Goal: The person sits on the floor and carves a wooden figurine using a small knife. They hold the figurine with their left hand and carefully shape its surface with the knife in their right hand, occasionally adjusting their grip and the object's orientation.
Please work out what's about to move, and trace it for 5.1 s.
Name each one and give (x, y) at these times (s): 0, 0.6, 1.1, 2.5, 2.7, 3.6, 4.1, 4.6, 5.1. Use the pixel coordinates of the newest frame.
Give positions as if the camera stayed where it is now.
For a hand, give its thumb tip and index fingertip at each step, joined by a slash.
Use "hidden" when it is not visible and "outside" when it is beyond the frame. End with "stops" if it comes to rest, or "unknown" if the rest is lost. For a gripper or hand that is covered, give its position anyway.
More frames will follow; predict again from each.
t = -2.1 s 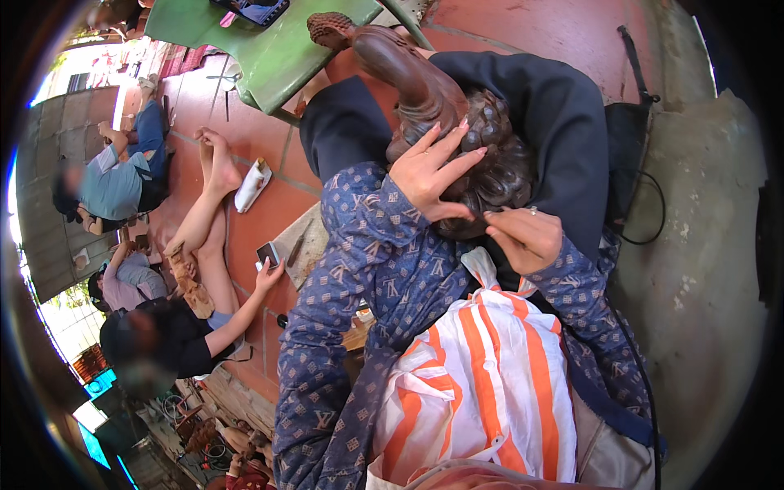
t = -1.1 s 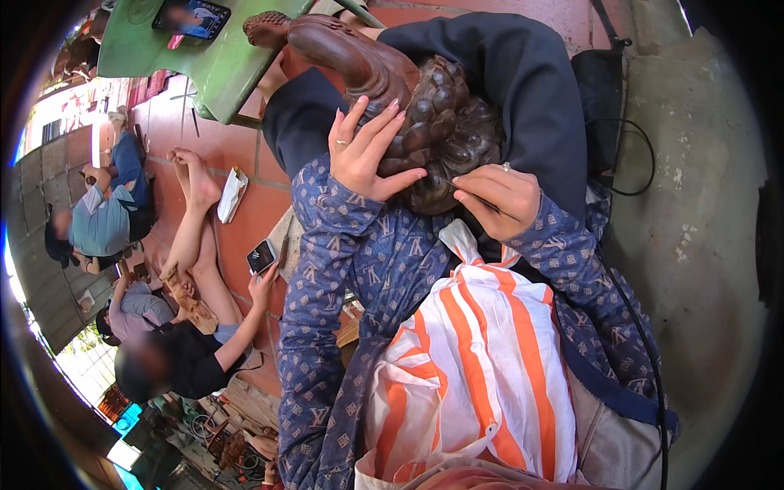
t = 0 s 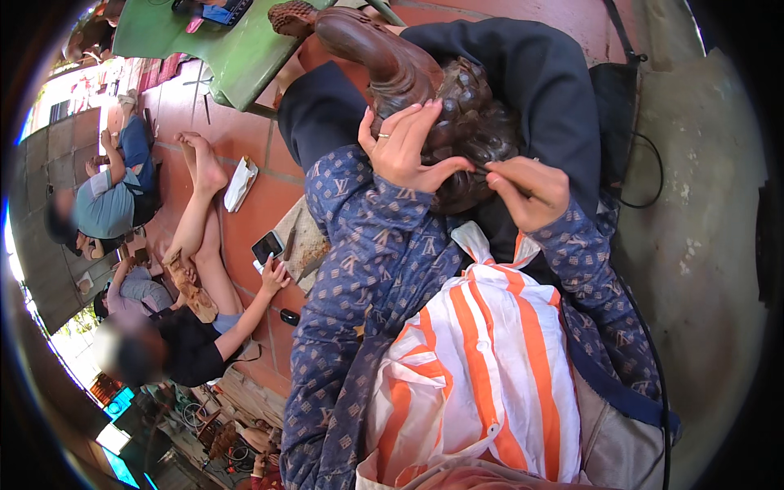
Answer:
flat metal scraper blade with curved tip: (512, 184) (494, 186) (482, 187) (476, 189) (477, 195) (478, 199) (484, 187) (487, 180) (491, 188)
left hand: (471, 170)/(434, 106) (436, 204)/(429, 168) (466, 206)/(465, 159) (456, 201)/(455, 163) (456, 205)/(455, 166) (462, 205)/(460, 166) (466, 203)/(463, 163) (471, 203)/(468, 162) (472, 205)/(469, 159)
right hand: (493, 180)/(492, 170) (481, 192)/(490, 170) (471, 185)/(474, 177) (463, 186)/(465, 178) (463, 189)/(466, 183) (466, 187)/(468, 180) (472, 180)/(476, 173) (478, 180)/(480, 171) (480, 178)/(480, 171)

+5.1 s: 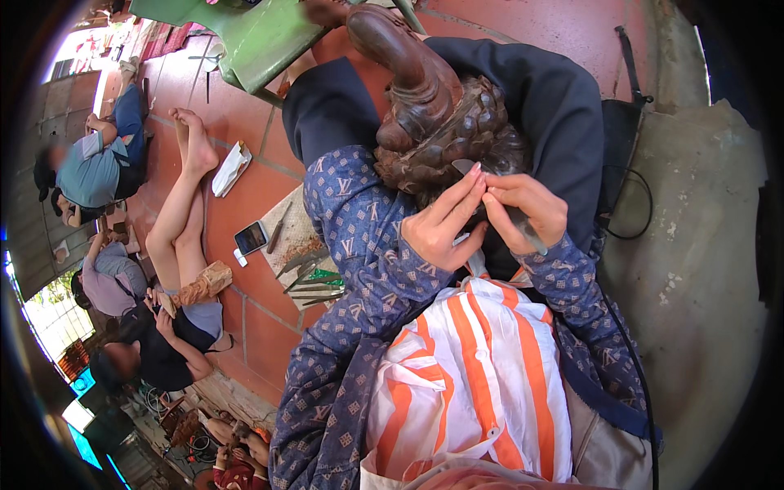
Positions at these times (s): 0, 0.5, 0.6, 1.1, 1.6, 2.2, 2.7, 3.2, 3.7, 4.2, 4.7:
flat metal scraper blade with curved tip: (500, 205) (494, 208) (495, 207) (497, 194) (270, 213) (312, 270) (306, 257) (306, 257) (306, 257) hidden hidden
flat pointed steel knife blade: hidden hidden hidden hidden hidden hidden hidden hidden hidden (310, 256) (462, 162)
left hand: (476, 218)/(483, 174) (473, 221)/(480, 178) (471, 222)/(479, 180) (457, 199)/(469, 176) (298, 230)/(296, 227) (327, 267)/(328, 270) (321, 251)/(324, 251) (313, 280)/(318, 283) (322, 243)/(329, 254) (304, 254)/(311, 254) (475, 191)/(480, 211)
right hand: (489, 194)/(491, 186) (486, 197)/(489, 191) (484, 199)/(489, 192) (485, 197)/(490, 188) outside (509, 35)/(530, 41) (511, 34)/(534, 40) (508, 36)/(531, 39) (507, 38)/(529, 40) (507, 41)/(528, 40) (494, 121)/(482, 76)

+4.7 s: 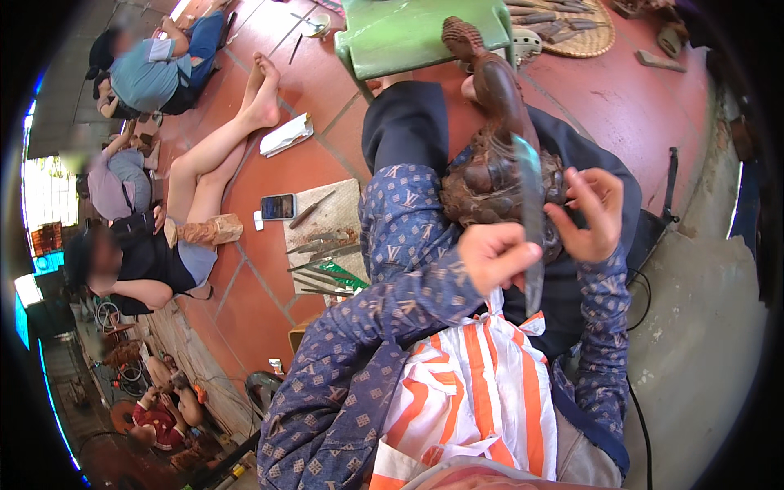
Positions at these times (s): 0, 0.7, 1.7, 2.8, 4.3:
dark wooden Buddha figurine: (502, 159) (502, 159) (494, 173) stops
flat pointed steel knife blade: (532, 223) (535, 260) hidden hidden hidden
left hand: (534, 248)/(528, 265) (595, 316)/(602, 283) (625, 271)/(600, 258) (620, 279)/(599, 261) (637, 241)/(607, 234)
right hand: (558, 200)/(570, 166) (526, 274)/(534, 256) (508, 230)/(525, 224) (511, 222)/(524, 223) (515, 221)/(525, 209)

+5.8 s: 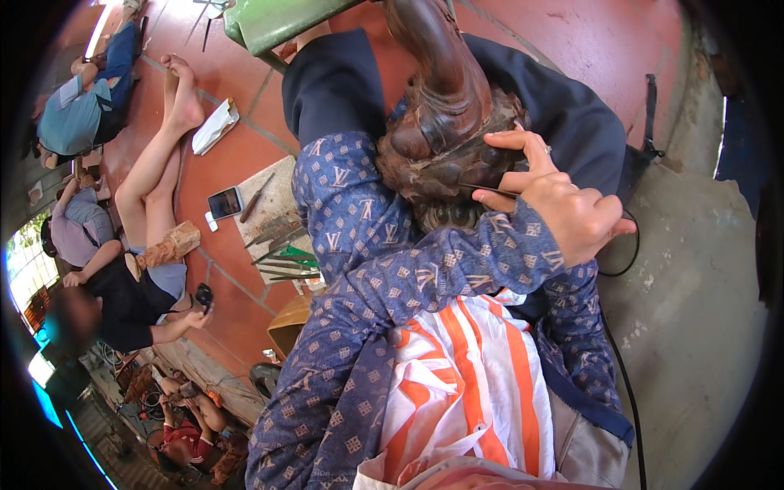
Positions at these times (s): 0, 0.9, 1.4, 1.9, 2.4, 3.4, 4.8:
flat pointed steel knife blade: (496, 191) (308, 236) (269, 247) hidden hidden hidden hidden
left hand: (629, 231)/(594, 216) (567, 303)/(549, 283) (235, 246)/(260, 233) (274, 251)/(281, 246) (268, 245)/(268, 239) (305, 257)/(305, 267) (307, 259)/(311, 262)
right hand: (478, 187)/(493, 146) (520, 204)/(530, 190) (576, 90)/(583, 82) (548, 71)/(567, 69) (553, 67)/(571, 69) (559, 72)/(579, 67) (567, 88)/(575, 65)

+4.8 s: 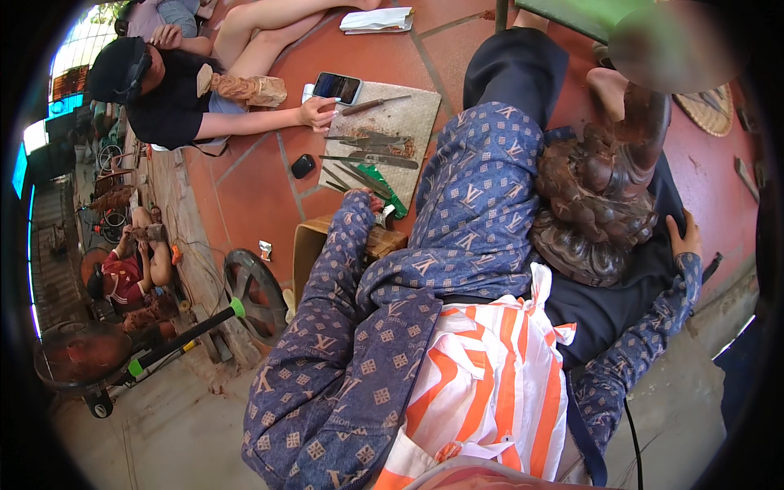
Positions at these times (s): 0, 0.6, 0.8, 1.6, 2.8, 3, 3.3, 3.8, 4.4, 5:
long narrow metal chisel: hidden hidden hidden (372, 148) (603, 316) (607, 315) (608, 311) (604, 314) (590, 313) (585, 305)
left hand: (370, 184)/(370, 189) (357, 188)/(357, 193) (356, 188)/(356, 193) (369, 127)/(369, 131) (570, 233)/(589, 168) (579, 233)/(597, 163) (589, 230)/(608, 163) (589, 228)/(613, 166) (576, 229)/(606, 152) (579, 228)/(606, 152)
right hand: (673, 219)/(687, 209) (666, 216)/(683, 209) (665, 216)/(682, 209) (645, 240)/(666, 223) (603, 291)/(610, 282) (609, 284)/(611, 284) (612, 280)/(616, 272) (607, 276)/(612, 272) (596, 270)/(597, 275) (594, 243)/(603, 239)

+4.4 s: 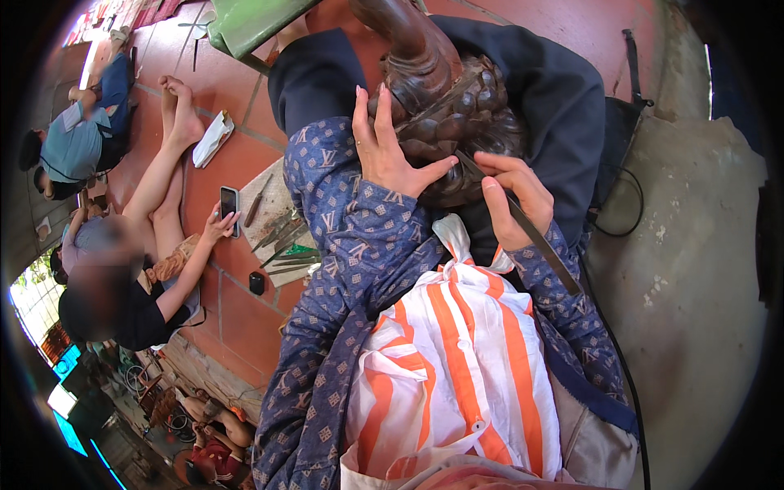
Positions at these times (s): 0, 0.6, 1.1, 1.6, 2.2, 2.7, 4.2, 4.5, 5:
long narrow metal chisel: (518, 220) (503, 220) (506, 215) (528, 213) (512, 208) (541, 196) (523, 206) (532, 198) (523, 205)
right hand: (485, 180)/(492, 183) (456, 162)/(462, 150) (459, 157)/(462, 147) (473, 159)/(475, 149) (468, 152)/(467, 143) (480, 152)/(479, 142) (469, 162)/(468, 147) (478, 159)/(476, 143) (475, 161)/(477, 145)

